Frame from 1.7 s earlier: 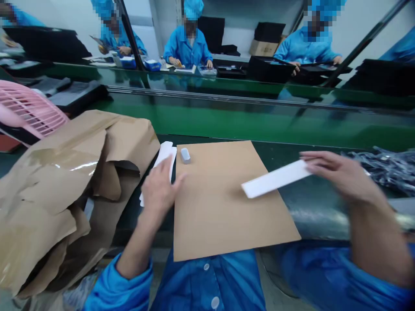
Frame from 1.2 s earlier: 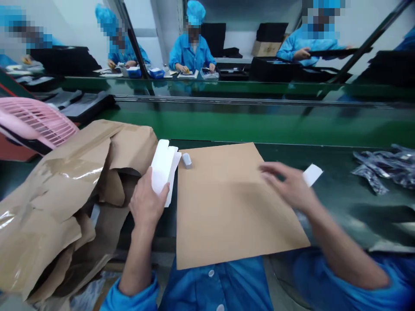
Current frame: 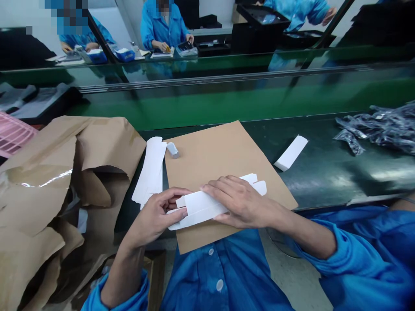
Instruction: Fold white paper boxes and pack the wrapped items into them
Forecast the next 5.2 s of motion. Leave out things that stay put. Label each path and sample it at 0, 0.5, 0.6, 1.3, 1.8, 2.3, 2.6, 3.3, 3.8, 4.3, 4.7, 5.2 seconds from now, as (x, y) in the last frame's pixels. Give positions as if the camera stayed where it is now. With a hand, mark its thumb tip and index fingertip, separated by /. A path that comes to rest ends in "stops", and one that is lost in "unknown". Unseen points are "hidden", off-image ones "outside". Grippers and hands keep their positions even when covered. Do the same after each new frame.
white paper box: (211, 204) (211, 206) (202, 195) (199, 210) (199, 215) (190, 214) (195, 216) (189, 220) (189, 219) (179, 215) (181, 202) (200, 210)
small wrapped item: (172, 149) (172, 149) (172, 149) (172, 149) (172, 149) (172, 149) (172, 149) (172, 149) (172, 149) (172, 149) (174, 151) (212, 159)
left hand: (188, 207)/(191, 196) (179, 202)/(183, 200) (171, 194)/(170, 186) (204, 196)/(187, 171) (207, 201)/(188, 177) (205, 200)/(182, 179) (207, 203)/(190, 181) (205, 202)/(184, 168) (203, 200)/(180, 167) (180, 184)/(158, 169) (172, 191)/(177, 173) (196, 215)/(205, 195)
right hand: (212, 217)/(201, 189) (222, 201)/(209, 191) (226, 193)/(216, 179) (201, 196)/(192, 180) (193, 183)/(196, 177) (200, 178)/(195, 168) (198, 189)/(196, 178) (194, 185)/(195, 184) (196, 196)/(190, 183) (186, 155)/(177, 152) (179, 151)/(175, 144) (220, 159)/(206, 161)

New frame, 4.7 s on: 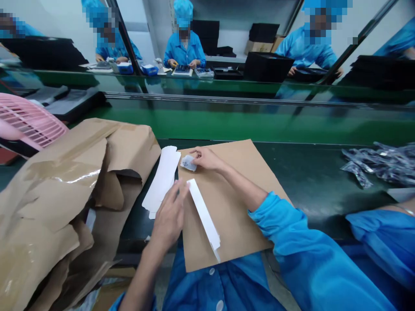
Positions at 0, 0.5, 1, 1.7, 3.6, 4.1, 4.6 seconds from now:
white paper box: (204, 216) (210, 226) (203, 237) (215, 226) (325, 198) hidden hidden
small wrapped item: (189, 162) (225, 175) (239, 176) (247, 220) hidden hidden hidden
brown cardboard sheet: (230, 199) (230, 199) (230, 199) (230, 199) (244, 216) (247, 214) (247, 214)
left hand: (185, 202)/(192, 184) (205, 230)/(215, 210) (203, 247)/(212, 221) (213, 231)/(216, 207) (216, 262)/(218, 220) (230, 264)/(215, 228) unknown
right hand: (193, 163)/(190, 155) (232, 176)/(218, 176) (241, 182)/(238, 172) (256, 225)/(250, 218) (312, 163)/(313, 169) (201, 201)/(187, 195) outside

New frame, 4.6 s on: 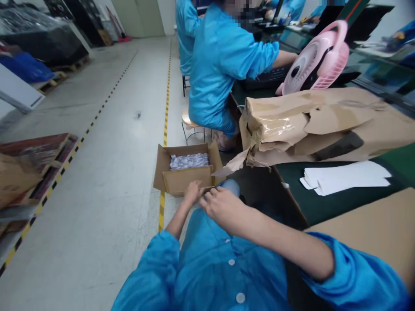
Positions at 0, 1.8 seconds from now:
right hand: (209, 210)/(204, 206) (196, 169)/(199, 167)

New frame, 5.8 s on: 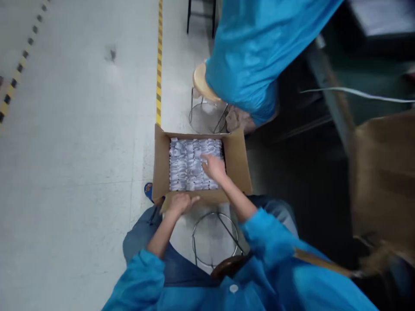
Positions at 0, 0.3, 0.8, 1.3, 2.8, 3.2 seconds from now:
open cardboard carton of wrapped items: (200, 168) (193, 167) (194, 160) stops
left hand: (194, 202)/(191, 197) (190, 193)/(188, 191) (184, 174)/(180, 172) (182, 147)/(179, 143) (193, 174)/(192, 164) unknown
right hand: (200, 166)/(200, 161) (191, 153)/(192, 149) (192, 169)/(193, 166) (213, 171)/(216, 170) (198, 173)/(198, 156) unknown

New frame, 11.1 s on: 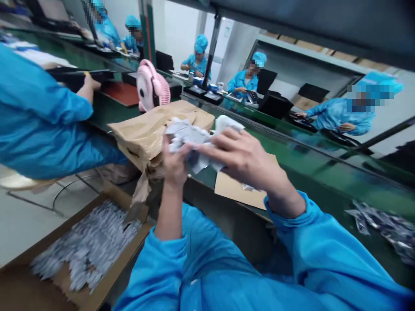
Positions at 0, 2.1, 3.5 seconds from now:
bunch of wrapped items: (198, 141) hidden (182, 174)

